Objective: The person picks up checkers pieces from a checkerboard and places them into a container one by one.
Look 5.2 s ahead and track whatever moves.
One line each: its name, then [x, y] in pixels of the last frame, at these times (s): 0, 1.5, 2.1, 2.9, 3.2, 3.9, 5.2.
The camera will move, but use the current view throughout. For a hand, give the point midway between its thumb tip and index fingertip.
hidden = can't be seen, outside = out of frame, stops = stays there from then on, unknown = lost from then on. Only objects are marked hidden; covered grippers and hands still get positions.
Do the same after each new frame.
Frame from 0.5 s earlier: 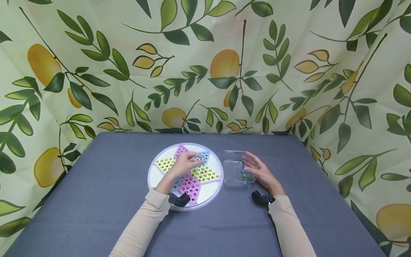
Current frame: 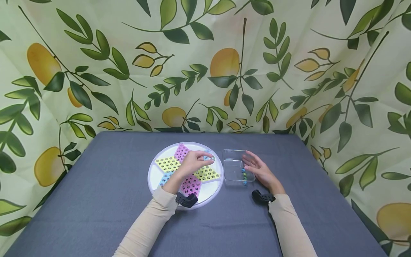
clear glass marble: [214, 158] [229, 167] hidden hidden hidden hidden hidden
left hand: [215, 160] [231, 169] [232, 170] [220, 165] [213, 163] [200, 161] [184, 164]

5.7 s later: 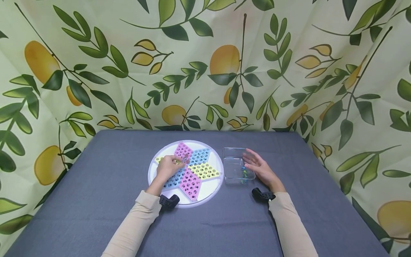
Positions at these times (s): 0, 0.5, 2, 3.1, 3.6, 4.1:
clear glass marble: [184, 163] [184, 164] [196, 156] [214, 159] [222, 162] [227, 167]
left hand: [184, 164] [184, 164] [197, 156] [215, 160] [223, 163] [228, 168]

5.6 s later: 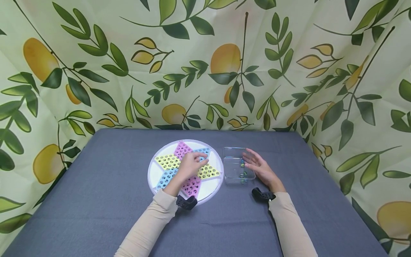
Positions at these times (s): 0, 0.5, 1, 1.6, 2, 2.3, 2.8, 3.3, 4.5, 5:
pale blue glass marble: hidden hidden hidden hidden hidden hidden [186, 158] [185, 156] [204, 150] [213, 152]
left hand: [210, 159] [202, 157] [192, 155] [185, 155] [186, 157] [186, 158] [185, 158] [185, 156] [204, 152] [214, 154]

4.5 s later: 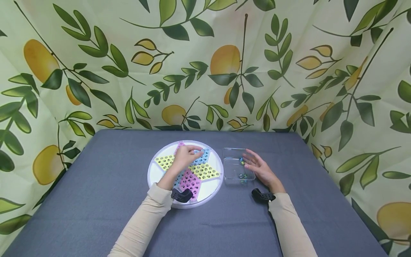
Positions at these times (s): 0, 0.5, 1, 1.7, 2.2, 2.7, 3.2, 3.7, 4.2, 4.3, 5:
pale blue glass marble: [204, 151] [212, 153] [219, 157] [227, 162] [229, 165] [235, 174] [240, 183] [240, 183] hidden hidden hidden
left hand: [204, 153] [214, 155] [221, 158] [229, 163] [231, 166] [226, 166] [216, 162] [205, 159] [198, 159] [197, 159] [190, 159]

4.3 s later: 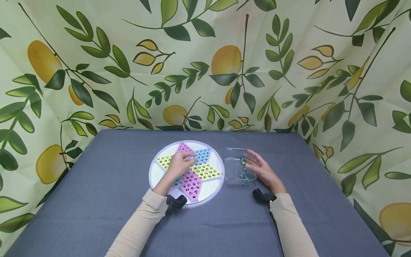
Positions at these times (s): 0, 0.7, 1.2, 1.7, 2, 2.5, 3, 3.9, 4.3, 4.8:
red glass marble: [189, 161] [189, 161] [189, 161] [189, 162] [189, 161] [190, 161] [194, 159] [208, 158] [213, 159] [219, 161]
left hand: [198, 158] [192, 159] [190, 161] [191, 163] [191, 163] [191, 162] [194, 159] [209, 159] [214, 160] [221, 164]

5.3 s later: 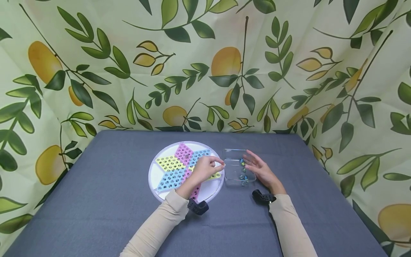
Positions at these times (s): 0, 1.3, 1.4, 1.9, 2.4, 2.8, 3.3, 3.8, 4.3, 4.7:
red glass marble: [225, 165] [229, 168] [229, 168] [244, 174] stops
left hand: [226, 167] [231, 170] [231, 170] [227, 167] [218, 163] [212, 160] [205, 158] [197, 156] [192, 156] [191, 156]

